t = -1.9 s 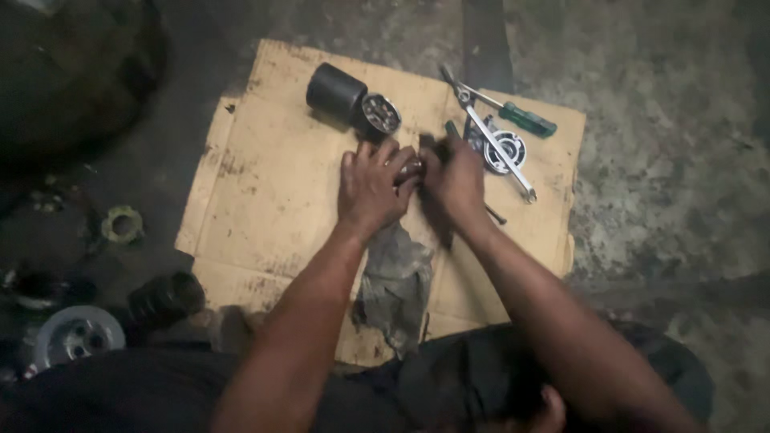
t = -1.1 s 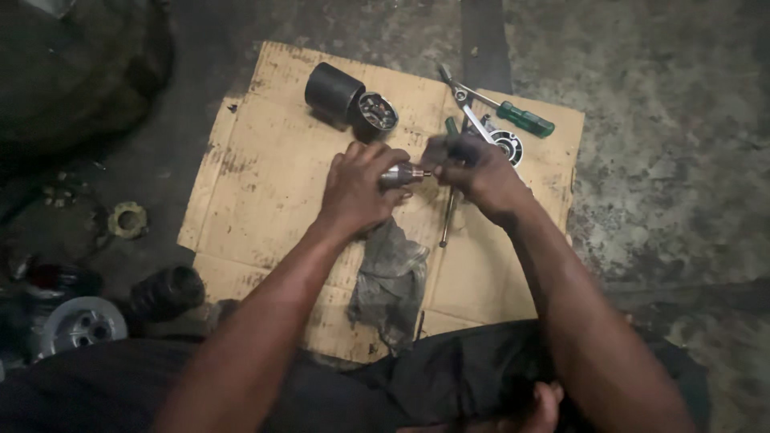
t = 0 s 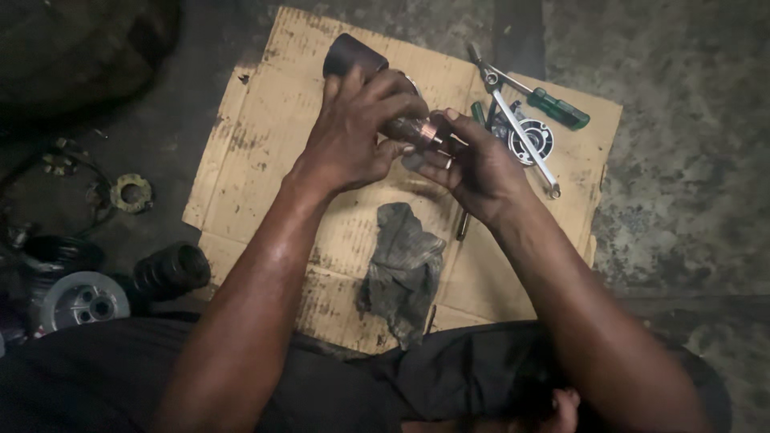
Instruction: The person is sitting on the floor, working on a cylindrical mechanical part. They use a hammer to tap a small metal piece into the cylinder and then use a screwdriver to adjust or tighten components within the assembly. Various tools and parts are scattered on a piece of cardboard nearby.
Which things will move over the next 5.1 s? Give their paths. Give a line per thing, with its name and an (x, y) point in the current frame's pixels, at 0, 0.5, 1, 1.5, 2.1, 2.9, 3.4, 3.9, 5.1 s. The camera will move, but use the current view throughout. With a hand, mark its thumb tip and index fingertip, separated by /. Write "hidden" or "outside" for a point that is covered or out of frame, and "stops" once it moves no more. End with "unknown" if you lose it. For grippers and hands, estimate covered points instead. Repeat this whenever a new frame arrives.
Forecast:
small dark strip of sandpaper: (440, 144) (434, 139) (429, 146) (419, 160) (422, 172) (423, 158) (422, 172) (420, 165) (419, 163)
left hand: (396, 149)/(419, 115) (409, 167)/(426, 101) (377, 140)/(408, 107) (385, 138)/(407, 117) (397, 129)/(411, 113) (391, 123)/(408, 111) (389, 129)/(407, 116) (384, 132)/(401, 118) (394, 134)/(408, 117)
right hand: (454, 113)/(434, 118) (422, 153)/(435, 131) (425, 150)/(435, 135) (417, 164)/(432, 157) (429, 139)/(428, 142) (414, 162)/(430, 153) (420, 146)/(420, 145) (426, 137)/(423, 142) (419, 140)/(419, 149)

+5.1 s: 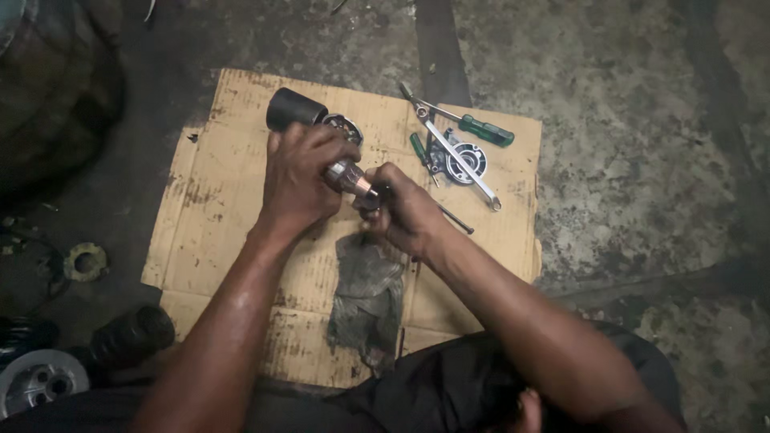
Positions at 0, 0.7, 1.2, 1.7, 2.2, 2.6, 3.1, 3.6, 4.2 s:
metal motor armature with copper end: (340, 173) (338, 171) (338, 146) (312, 177) (310, 176) (307, 176) (309, 178) (315, 175) (299, 168)
small dark strip of sandpaper: (371, 198) (366, 195) (373, 182) (353, 194) (349, 204) (345, 206) (351, 202) (365, 213) (348, 192)
left hand: (344, 175)/(355, 158) (341, 168)/(353, 153) (366, 165)/(348, 118) (259, 119)/(294, 134) (260, 115)/(294, 134) (260, 120)/(287, 137) (263, 119)/(293, 137) (267, 119)/(290, 141) (250, 114)/(272, 136)
right hand: (368, 178)/(369, 185) (360, 208)/(367, 195) (369, 170)/(379, 170) (351, 212)/(357, 193) (349, 216)/(352, 202) (346, 215)/(353, 201) (343, 205)/(355, 195) (352, 194)/(356, 192) (346, 204)/(358, 193)

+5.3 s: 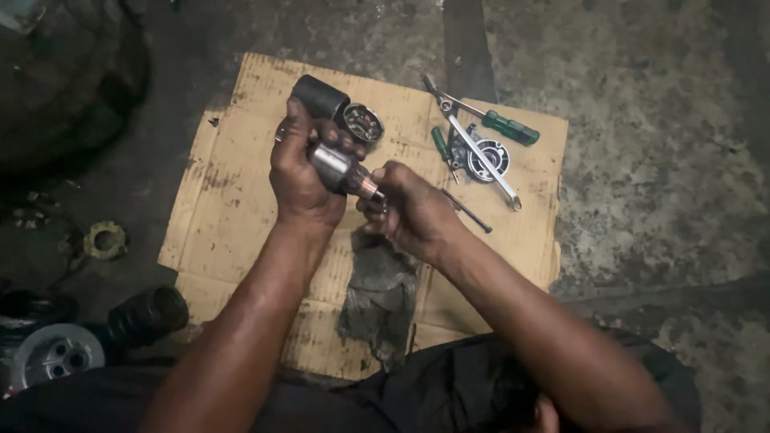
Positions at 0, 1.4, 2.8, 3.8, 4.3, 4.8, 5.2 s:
metal motor armature with copper end: (333, 165) (331, 166) (331, 158) (322, 156) (313, 153) (318, 157) (328, 163)
small dark strip of sandpaper: (377, 204) (374, 197) (376, 199) (378, 204) (388, 176) (374, 188) (378, 190)
left hand: (284, 104)/(315, 126) (280, 101)/(308, 129) (288, 97)/(322, 122) (274, 95)/(302, 120) (263, 91)/(294, 121) (274, 100)/(300, 125) (284, 105)/(310, 128)
right hand: (376, 173)/(379, 179) (376, 190)/(386, 179) (369, 178)/(366, 184) (389, 162)/(374, 183) (404, 137)/(386, 165) (363, 194)/(376, 177) (368, 188)/(380, 182)

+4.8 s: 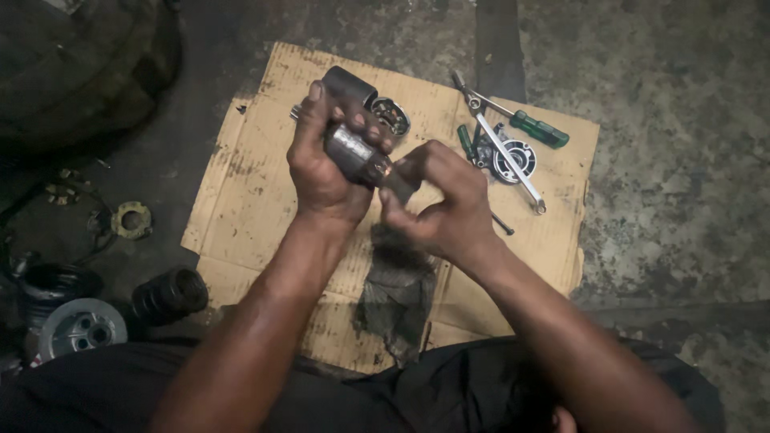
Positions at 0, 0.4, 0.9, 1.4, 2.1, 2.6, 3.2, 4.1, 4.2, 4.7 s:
metal motor armature with copper end: (348, 150) (356, 156) (353, 159) (344, 149) (328, 139) (329, 132) (395, 199) (406, 207) (395, 232) (326, 142)
small dark strip of sandpaper: (401, 184) (405, 187) (394, 205) (424, 180) (410, 201) hidden hidden hidden hidden (427, 201)
dirty grey rag: (396, 292) (396, 292) (396, 292) (396, 292) (383, 262) (396, 216) (400, 250) (406, 266) (398, 295) (404, 348)
left hand: (308, 90)/(332, 117) (318, 96)/(341, 120) (318, 96)/(339, 123) (308, 91)/(328, 116) (282, 80)/(308, 108) (271, 76)/(301, 100) (390, 134)/(398, 174) (414, 130)/(413, 181) (398, 164)/(390, 215) (261, 85)/(291, 112)
right hand: (390, 190)/(404, 173) (395, 184)/(407, 178) (395, 176)/(391, 180) (413, 196)/(416, 176) (415, 231)/(424, 237) (432, 180)/(415, 157) (404, 243)/(403, 228) (391, 247)/(389, 238) (397, 301)/(379, 294) (417, 229)/(426, 208)

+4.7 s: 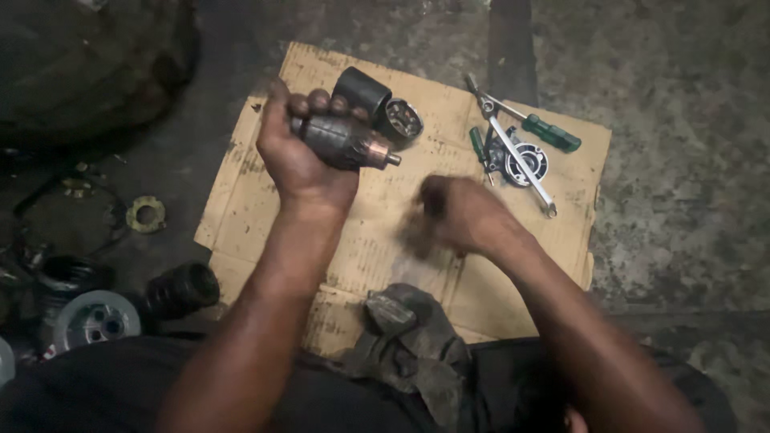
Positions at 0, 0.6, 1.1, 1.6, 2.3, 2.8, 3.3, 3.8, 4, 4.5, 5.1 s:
metal motor armature with copper end: (331, 140) (347, 148) (344, 143) (345, 143) (342, 157) (345, 150) (365, 161) (379, 160) (392, 169) (404, 185) (407, 190)
small dark strip of sandpaper: (431, 201) (422, 159) (390, 192) (393, 201) (433, 139) (412, 164) (414, 179) (420, 175) hidden hidden hidden
left hand: (267, 83)/(297, 110) (291, 73)/(319, 113) (285, 72)/(315, 109) (285, 70)/(316, 111) (278, 68)/(310, 121) (275, 74)/(316, 118) (321, 91)/(351, 136) (319, 99)/(344, 134) (339, 110)/(362, 145) (371, 105)/(389, 152) (395, 123)/(396, 158)
right hand: (420, 228)/(430, 208) (432, 154)/(429, 140) (411, 187)/(398, 179) (408, 188)/(394, 184) (433, 147)/(428, 142) (465, 138)/(411, 153) (385, 199)/(404, 161) (400, 192)/(409, 142) (410, 193)/(423, 163) (417, 209)/(423, 201) (415, 220)/(419, 214)

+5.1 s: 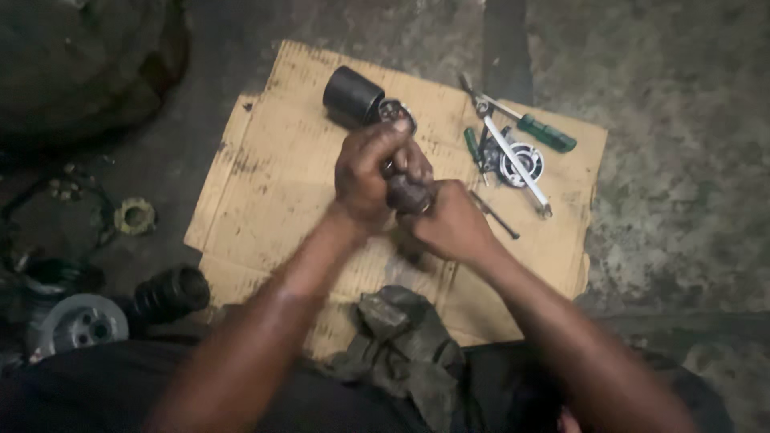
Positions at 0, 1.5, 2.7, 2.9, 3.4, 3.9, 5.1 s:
metal motor armature with copper end: (407, 192) (417, 176) (403, 191) (400, 196) (385, 190) (389, 208) (411, 165)
left hand: (395, 124)/(395, 159) (390, 130)/(409, 146) (362, 116)/(390, 160) (368, 115)/(394, 163) (372, 115)/(390, 153) (368, 132)/(379, 187) (393, 113)/(406, 128)
right hand: (412, 222)/(416, 215) (419, 194)/(444, 183) (416, 230)/(422, 225) (403, 243)/(416, 247) (391, 239)/(410, 243) (401, 269)/(417, 270) (423, 200)/(436, 195)

